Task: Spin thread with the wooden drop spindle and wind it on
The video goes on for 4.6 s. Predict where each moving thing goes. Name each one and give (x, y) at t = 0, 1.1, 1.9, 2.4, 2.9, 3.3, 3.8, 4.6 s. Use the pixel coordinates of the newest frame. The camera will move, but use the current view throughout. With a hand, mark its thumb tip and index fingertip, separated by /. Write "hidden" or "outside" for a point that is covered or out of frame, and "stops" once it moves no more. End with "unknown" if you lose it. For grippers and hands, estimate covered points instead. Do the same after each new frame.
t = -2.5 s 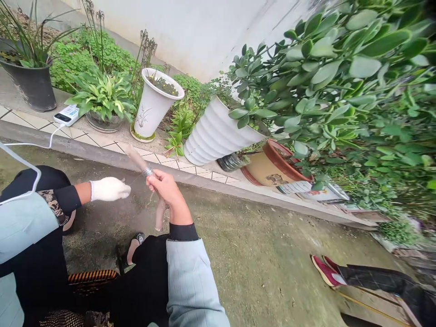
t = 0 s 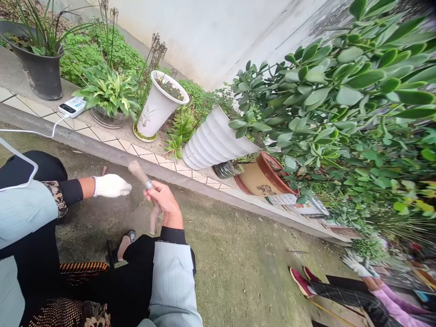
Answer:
bent wooden stick wound with silver thread: (149, 186) (154, 181) (141, 197) (135, 204) (138, 189) (151, 178) (137, 186) (154, 178)
right hand: (144, 195)/(141, 191) (151, 183)/(151, 186) (140, 204)/(135, 201) (136, 207)/(138, 206) (136, 197)/(132, 190) (147, 181)/(149, 181) (138, 194)/(132, 189) (151, 184)/(148, 180)

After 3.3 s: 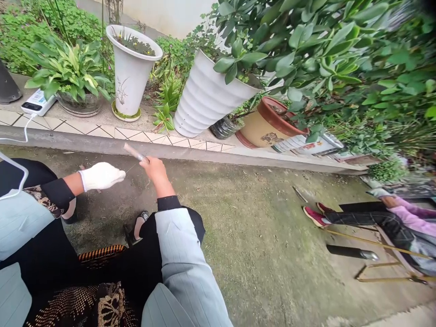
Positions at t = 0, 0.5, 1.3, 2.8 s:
bent wooden stick wound with silver thread: (143, 160) (126, 171) (140, 157) (132, 182)
left hand: (122, 179)/(115, 181) (120, 172)/(113, 173) (120, 170)/(116, 171) (120, 176)/(115, 177)
right hand: (140, 163)/(143, 163) (129, 179)/(123, 175) (137, 164)/(135, 161) (135, 187)/(137, 186)

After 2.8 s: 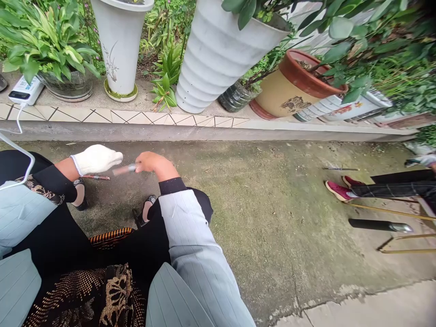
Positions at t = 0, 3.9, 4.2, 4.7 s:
bent wooden stick wound with silver thread: (133, 167) (112, 145) (121, 125) (137, 140)
left hand: (119, 162)/(114, 164) (111, 133)/(120, 145) (103, 126)/(113, 134) (116, 155)/(116, 157)
right hand: (137, 172)/(138, 171) (122, 140)/(124, 124) (118, 135)/(119, 117) (136, 145)/(137, 139)

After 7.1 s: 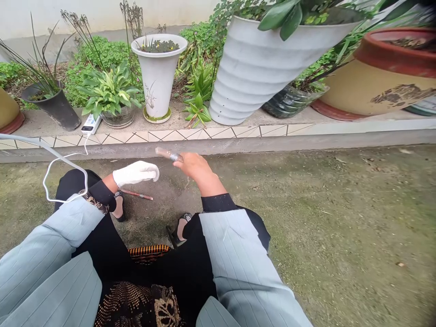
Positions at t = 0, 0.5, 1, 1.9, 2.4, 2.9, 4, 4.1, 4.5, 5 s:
bent wooden stick wound with silver thread: (175, 157) (178, 142) (172, 169) (170, 174) (188, 144) (163, 180) (162, 174) (164, 164) (164, 194) (183, 145)
left hand: (159, 176)/(156, 181) (159, 168)/(156, 175) (158, 175)/(155, 180) (157, 169)/(154, 176) (159, 171)/(156, 179) (156, 164)/(153, 170) (156, 165)/(152, 170) (161, 170)/(156, 176) (160, 180)/(155, 183) (163, 178)/(159, 185)
right hand: (174, 164)/(179, 163) (173, 147)/(175, 152) (173, 177)/(177, 176) (172, 180)/(175, 181) (184, 147)/(185, 151) (167, 184)/(170, 184) (164, 182)/(168, 182) (164, 169)/(167, 171) (170, 199)/(176, 198) (176, 149)/(180, 153)

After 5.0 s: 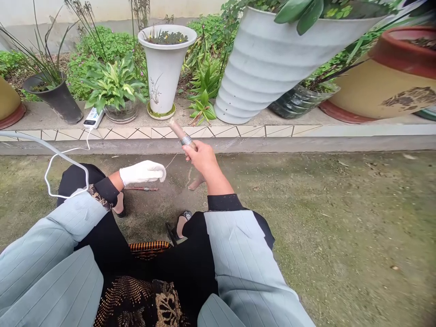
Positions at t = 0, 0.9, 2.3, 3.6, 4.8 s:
bent wooden stick wound with silver thread: (187, 143) (189, 144) (171, 175) (179, 156) (166, 186)
left hand: (167, 176)/(162, 183) (160, 175)/(157, 181) (157, 179)/(155, 181) (156, 189)/(152, 194) (156, 187)/(152, 191)
right hand: (181, 146)/(184, 150) (185, 148)/(189, 151) (173, 182)/(176, 181) (176, 159)/(178, 163) (170, 192)/(173, 191)

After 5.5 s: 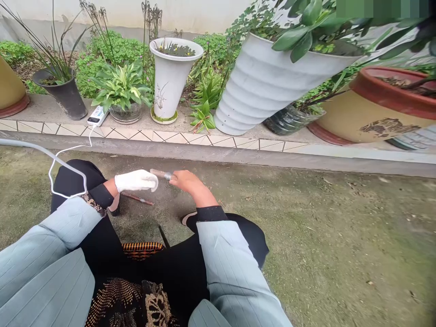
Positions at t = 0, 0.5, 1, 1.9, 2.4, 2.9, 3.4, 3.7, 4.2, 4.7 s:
bent wooden stick wound with silver thread: (168, 176) (184, 156) (163, 187) (165, 186) (191, 151) (165, 181) (176, 161) (168, 170) (189, 148) (161, 185)
thin reddish spindle rod: (138, 199) (137, 200) (138, 203) (141, 208) (143, 210) (146, 211) (148, 210) stops
left hand: (158, 186)/(153, 192) (158, 178)/(155, 186) (156, 179)/(150, 184) (157, 178)/(153, 184) (158, 177)/(155, 184) (156, 182)/(151, 187) (159, 177)/(155, 184) (155, 179)/(151, 183) (156, 175)/(153, 182) (151, 168)/(148, 174)
right hand: (170, 183)/(173, 182) (180, 160)/(184, 163) (168, 193)/(170, 193) (169, 192)/(171, 192) (186, 155)/(187, 159) (169, 187)/(171, 187) (174, 166)/(176, 168) (169, 177)/(172, 176) (184, 151)/(184, 156) (164, 192)/(165, 191)

